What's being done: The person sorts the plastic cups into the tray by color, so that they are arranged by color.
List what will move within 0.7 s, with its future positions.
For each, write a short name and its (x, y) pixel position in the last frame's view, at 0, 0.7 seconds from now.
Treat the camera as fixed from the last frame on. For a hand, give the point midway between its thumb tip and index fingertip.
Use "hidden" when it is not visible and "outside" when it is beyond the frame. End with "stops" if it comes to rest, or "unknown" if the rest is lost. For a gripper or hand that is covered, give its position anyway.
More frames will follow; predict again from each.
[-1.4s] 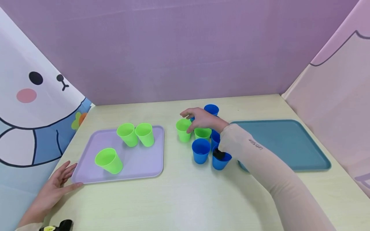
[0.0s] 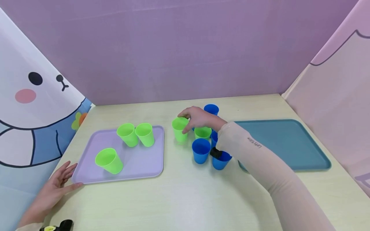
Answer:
green plastic cup: (180, 130) (172, 130)
right hand: (178, 124) (169, 126)

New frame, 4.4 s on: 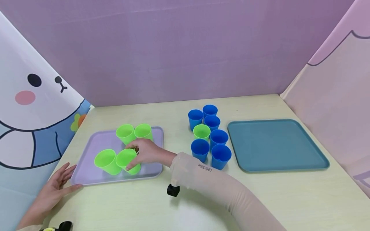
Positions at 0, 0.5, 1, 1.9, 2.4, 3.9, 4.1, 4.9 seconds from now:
right hand: (124, 161) (127, 155) (139, 152) (172, 137) (193, 129) (200, 130) (198, 130) (197, 130)

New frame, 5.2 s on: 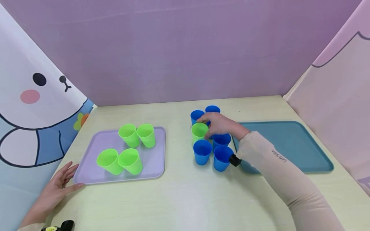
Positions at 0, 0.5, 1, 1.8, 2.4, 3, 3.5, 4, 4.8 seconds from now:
green plastic cup: (200, 132) (200, 129) (197, 130) (186, 132) (174, 139) (162, 149) (155, 155) (153, 159) (151, 160)
right hand: (199, 129) (199, 126) (196, 126) (184, 129) (172, 136) (160, 145) (153, 152) (150, 155) (148, 157)

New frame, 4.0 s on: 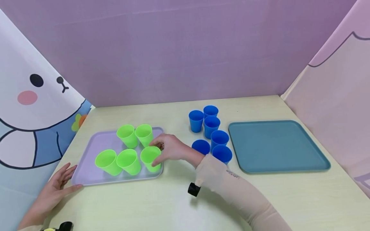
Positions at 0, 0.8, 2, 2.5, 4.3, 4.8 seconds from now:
left hand: (74, 172) (74, 172) (65, 164) (77, 151) (195, 152) (210, 161)
right hand: (149, 155) (147, 157) (164, 147) (194, 140) (329, 155) (342, 162)

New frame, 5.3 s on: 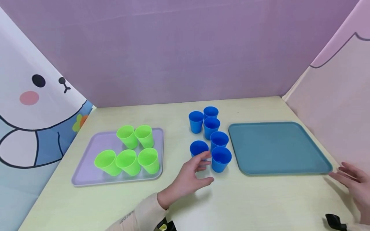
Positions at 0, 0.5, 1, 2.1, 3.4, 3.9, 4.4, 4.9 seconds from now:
blue plastic cup: (220, 159) (220, 159) (224, 159) (235, 165) (272, 154) (284, 149) (280, 138) (271, 132)
left hand: (211, 165) (215, 161) (221, 157) (233, 161) (270, 152) (283, 147) (280, 136) (271, 130)

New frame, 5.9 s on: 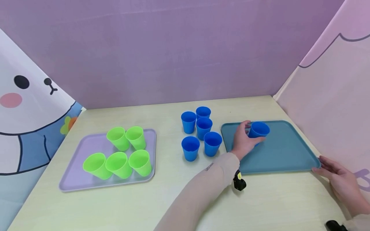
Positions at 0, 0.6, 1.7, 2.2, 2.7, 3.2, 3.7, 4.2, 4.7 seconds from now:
left hand: (257, 129) (257, 125) (260, 130) (244, 130) (212, 124) (192, 123) (185, 128) (187, 137) (189, 143)

